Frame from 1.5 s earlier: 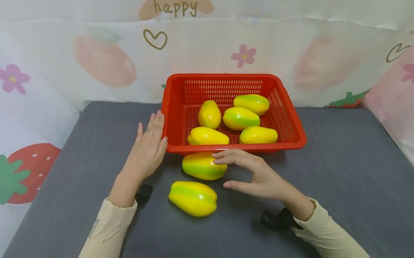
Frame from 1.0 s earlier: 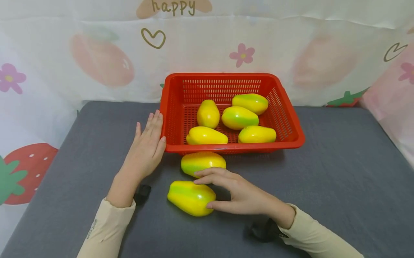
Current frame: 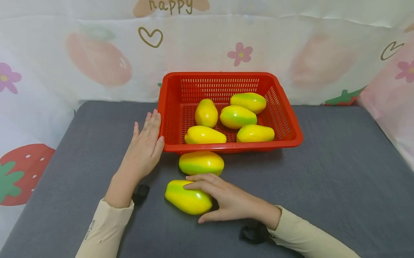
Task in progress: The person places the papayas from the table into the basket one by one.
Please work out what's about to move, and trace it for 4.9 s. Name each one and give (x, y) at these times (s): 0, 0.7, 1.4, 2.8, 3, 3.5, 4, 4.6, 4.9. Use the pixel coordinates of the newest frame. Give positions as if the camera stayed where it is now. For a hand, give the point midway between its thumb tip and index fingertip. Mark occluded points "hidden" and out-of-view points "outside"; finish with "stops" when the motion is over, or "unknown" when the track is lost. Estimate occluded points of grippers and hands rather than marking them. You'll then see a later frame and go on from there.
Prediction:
yellow-green papaya: (189, 197) hidden hidden (196, 181) (198, 177) (204, 166) (216, 150) (230, 135) (240, 127)

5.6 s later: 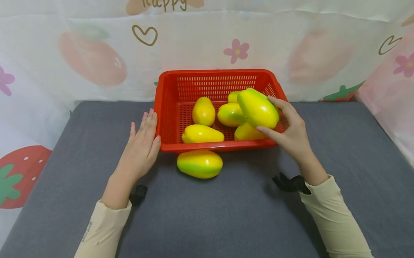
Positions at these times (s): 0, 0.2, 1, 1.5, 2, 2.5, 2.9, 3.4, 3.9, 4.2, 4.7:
yellow-green papaya: (258, 110) (263, 105) (246, 98) (239, 107) (234, 110) (232, 115) (224, 121) stops
right hand: (257, 116) (260, 112) (244, 103) (236, 107) (234, 111) (233, 113) (235, 112) (239, 109) (238, 128) (236, 139) (226, 152)

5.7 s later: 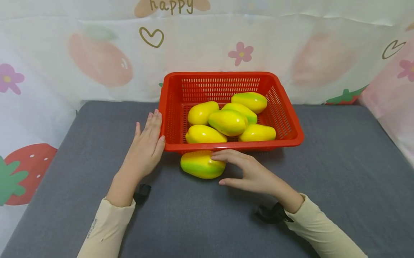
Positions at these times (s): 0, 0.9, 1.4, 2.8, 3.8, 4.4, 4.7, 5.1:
yellow-green papaya: (203, 164) (206, 166) (206, 167) (202, 177) (210, 166) (229, 144) (241, 130) (249, 123)
right hand: (213, 169) (213, 164) (211, 165) (206, 174) (217, 166) (235, 147) (245, 136) (251, 128)

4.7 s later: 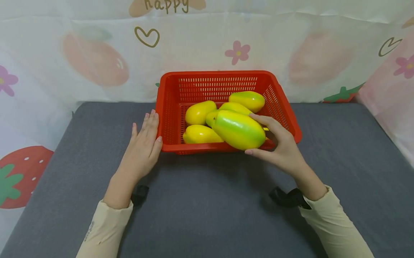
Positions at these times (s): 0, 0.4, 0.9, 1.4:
yellow-green papaya: (239, 130) (247, 122) (253, 118) (260, 107)
right hand: (243, 136) (249, 127) (255, 123) (260, 110)

